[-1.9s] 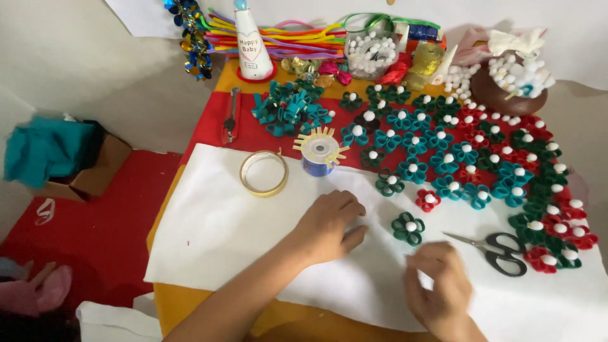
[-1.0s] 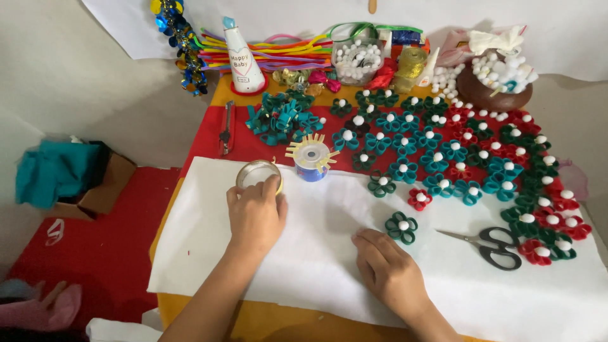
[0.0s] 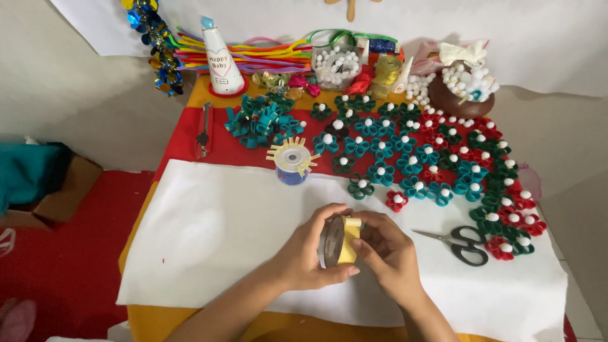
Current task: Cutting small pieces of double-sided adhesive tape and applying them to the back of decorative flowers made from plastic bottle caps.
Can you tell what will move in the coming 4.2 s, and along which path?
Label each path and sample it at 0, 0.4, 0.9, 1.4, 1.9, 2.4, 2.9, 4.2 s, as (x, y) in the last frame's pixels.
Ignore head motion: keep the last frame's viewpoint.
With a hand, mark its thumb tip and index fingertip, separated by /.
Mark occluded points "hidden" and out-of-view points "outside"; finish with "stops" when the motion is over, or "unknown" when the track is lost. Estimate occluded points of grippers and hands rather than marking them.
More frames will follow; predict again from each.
black-handled scissors: (457, 243) (457, 243) (457, 243) (457, 243) (457, 243) (456, 243) (471, 223) (390, 228)
left hand: (356, 273)/(343, 207) (363, 266)/(358, 222) (358, 266)/(351, 216) (357, 268)/(351, 219) (353, 268)/(348, 220) (353, 268)/(346, 225) (354, 265)/(346, 225) (354, 265)/(345, 220)
right hand: (357, 241)/(353, 218) (367, 215)/(365, 215) (357, 210)/(354, 212) (355, 212)/(352, 212) (399, 210)/(388, 206) (483, 256)/(476, 239) (481, 245)/(488, 227) (387, 252)/(411, 230)

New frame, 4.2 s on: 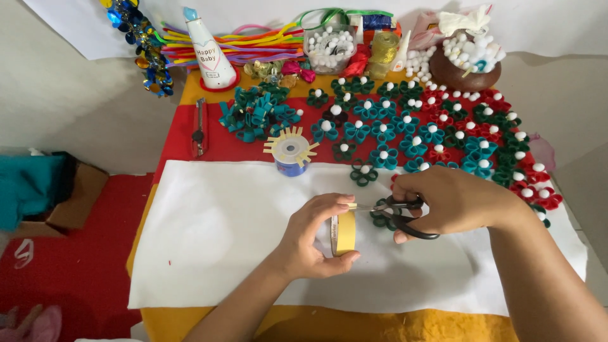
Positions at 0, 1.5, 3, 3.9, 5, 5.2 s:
left hand: (359, 254)/(346, 209) (359, 253)/(346, 207) (360, 253)/(346, 207) (356, 252)/(334, 201) stops
right hand: (393, 237)/(417, 213) (388, 237)/(408, 213) (386, 233)/(404, 212) (392, 233)/(413, 211) (402, 234)/(425, 213) (405, 234)/(424, 216)

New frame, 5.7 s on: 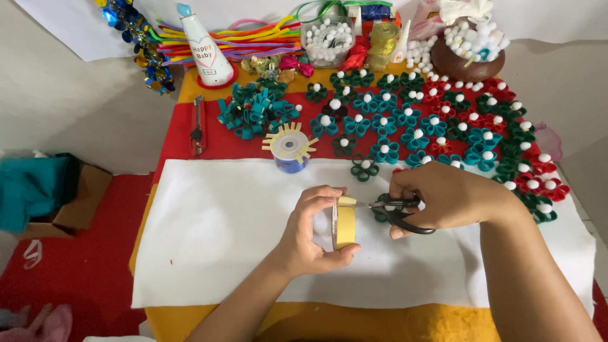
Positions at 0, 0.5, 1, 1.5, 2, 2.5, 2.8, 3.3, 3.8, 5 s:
left hand: (357, 248)/(334, 201) (358, 247)/(335, 201) (358, 246)/(335, 201) (358, 247)/(340, 204) (358, 248)/(338, 203) (358, 245)/(346, 204) (358, 245)/(346, 199) (357, 246)/(341, 197) stops
right hand: (393, 231)/(406, 209) (385, 232)/(401, 209) (386, 234)/(405, 212) (385, 235)/(399, 210) (386, 234)/(400, 209) (385, 235)/(400, 209) (386, 234)/(401, 209) (383, 229)/(402, 205) (386, 224)/(401, 203) (402, 202)/(401, 202)

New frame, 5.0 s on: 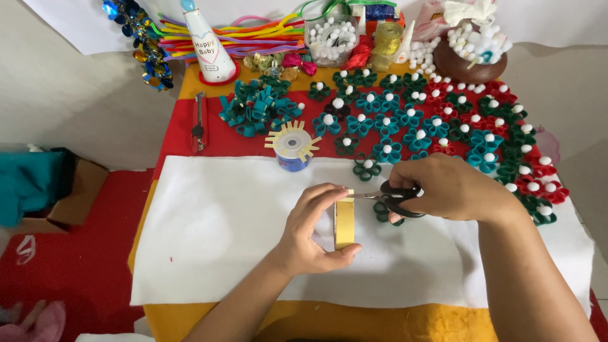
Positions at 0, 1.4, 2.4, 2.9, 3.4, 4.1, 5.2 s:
black-handled scissors: (390, 198) (445, 203) (438, 208) (434, 210) (433, 211) (432, 210) (379, 259)
small snippet of tape: (350, 192) (356, 204) (283, 161) (279, 161) (278, 161) (278, 156) (344, 210)
left hand: (359, 244)/(345, 193) (346, 252)/(355, 208) (289, 183)/(284, 165) (248, 161)/(277, 159) (244, 160)/(278, 157) (250, 173)/(254, 178) (340, 217)/(316, 182)
right hand: (405, 201)/(403, 202) (434, 214)/(461, 198) (428, 220)/(452, 205) (427, 223)/(447, 205) (425, 224)/(446, 206) (429, 225)/(446, 206) (363, 278)/(393, 276)

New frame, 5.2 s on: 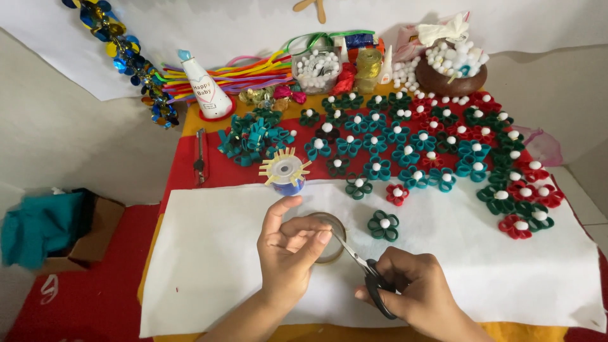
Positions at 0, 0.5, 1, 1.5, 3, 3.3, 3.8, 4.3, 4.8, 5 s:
black-handled scissors: (371, 274) (370, 274) (374, 265) (416, 229) (439, 231) stops
small snippet of tape: (330, 228) (332, 228) (333, 224) (336, 231) (359, 266) (360, 253) (359, 254) (358, 255) (357, 257) (358, 262)
left hand: (326, 235)/(302, 203) (327, 237)/(303, 206) (330, 230)/(311, 207) (332, 231)/(322, 203) (355, 272)/(335, 246) (354, 262)/(337, 241) (363, 262)/(338, 229) (354, 258)/(326, 222) (353, 264)/(325, 231) (354, 268)/(327, 239)
right hand: (357, 294)/(386, 290) (356, 294)/(385, 291) (365, 280)/(396, 278) (400, 234)/(423, 233) (365, 266)/(358, 265) (365, 254)/(359, 253) (392, 236)/(388, 253) (396, 247)/(388, 263) (363, 259)/(358, 253) (362, 259)/(358, 253)

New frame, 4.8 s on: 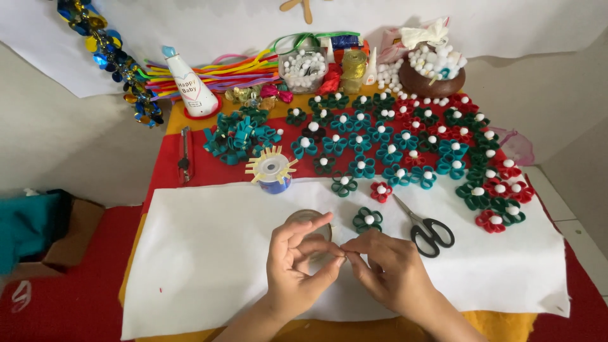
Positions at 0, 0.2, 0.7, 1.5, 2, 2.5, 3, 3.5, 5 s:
roll of yellow double-sided tape: (308, 232) (308, 232) (308, 232) (308, 232) (308, 232) (320, 234) (309, 235) (316, 240) (321, 258)
black-handled scissors: (423, 229) (423, 229) (423, 229) (423, 229) (423, 229) (423, 229) (420, 228) (422, 212) (357, 203)
small snippet of tape: (344, 254) (344, 259) (355, 263) hidden hidden hidden hidden hidden hidden
left hand: (340, 261)/(312, 229) (340, 265)/(314, 236) (345, 270)/(327, 247) (293, 240)/(290, 251) (345, 247)/(329, 235) (332, 234)/(326, 221) (326, 232)/(322, 215) (334, 251)/(325, 213) (334, 279)/(322, 226)
right hand: (349, 256)/(345, 250) (348, 256)/(345, 251) (363, 256)/(362, 262) (474, 224)/(461, 241) (441, 263)/(455, 243) unknown

